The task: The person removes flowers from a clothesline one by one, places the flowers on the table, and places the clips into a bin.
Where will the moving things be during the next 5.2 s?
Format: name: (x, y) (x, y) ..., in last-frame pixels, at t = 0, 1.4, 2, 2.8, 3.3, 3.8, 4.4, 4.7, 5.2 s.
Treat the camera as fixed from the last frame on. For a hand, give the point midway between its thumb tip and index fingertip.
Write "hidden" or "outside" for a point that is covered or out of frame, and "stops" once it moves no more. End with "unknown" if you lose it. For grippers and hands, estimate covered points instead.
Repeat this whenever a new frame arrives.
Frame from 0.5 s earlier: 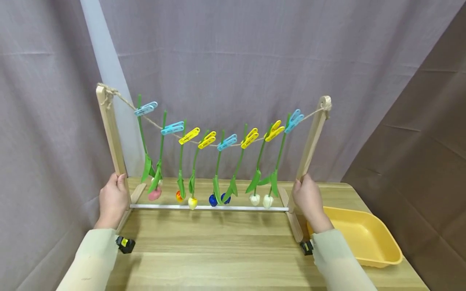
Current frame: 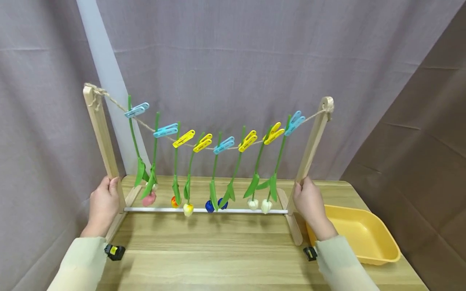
white tulip: (256, 172) (258, 168) (260, 160) stops
left hand: (126, 179) (125, 185) (128, 191) (190, 221) (242, 210) (279, 184) (293, 161) (291, 160) (289, 162)
right hand: (305, 184) (304, 185) (304, 189) (313, 183) (319, 150) (310, 119) (307, 114) (304, 114) (303, 119)

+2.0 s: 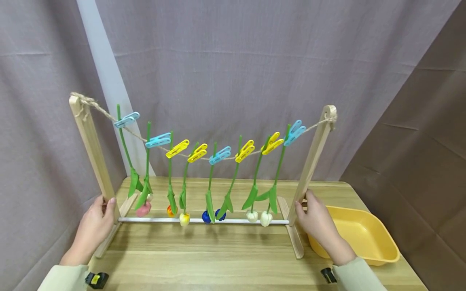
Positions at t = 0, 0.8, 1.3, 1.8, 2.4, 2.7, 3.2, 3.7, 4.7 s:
white tulip: (275, 184) (275, 184) (275, 184) (275, 184) (275, 184) (279, 182) (278, 186) (276, 192) (247, 212)
blue clothespin: (295, 133) (295, 133) (295, 133) (295, 133) (294, 132) (292, 133) (292, 135) (295, 137) (302, 144)
left hand: (121, 199) (184, 233) (238, 223) (278, 197) (293, 172) (291, 170) (289, 172) (287, 179) (264, 202)
right hand: (305, 198) (314, 194) (321, 162) (311, 130) (308, 123) (304, 122) (304, 128) (305, 134) (317, 147)

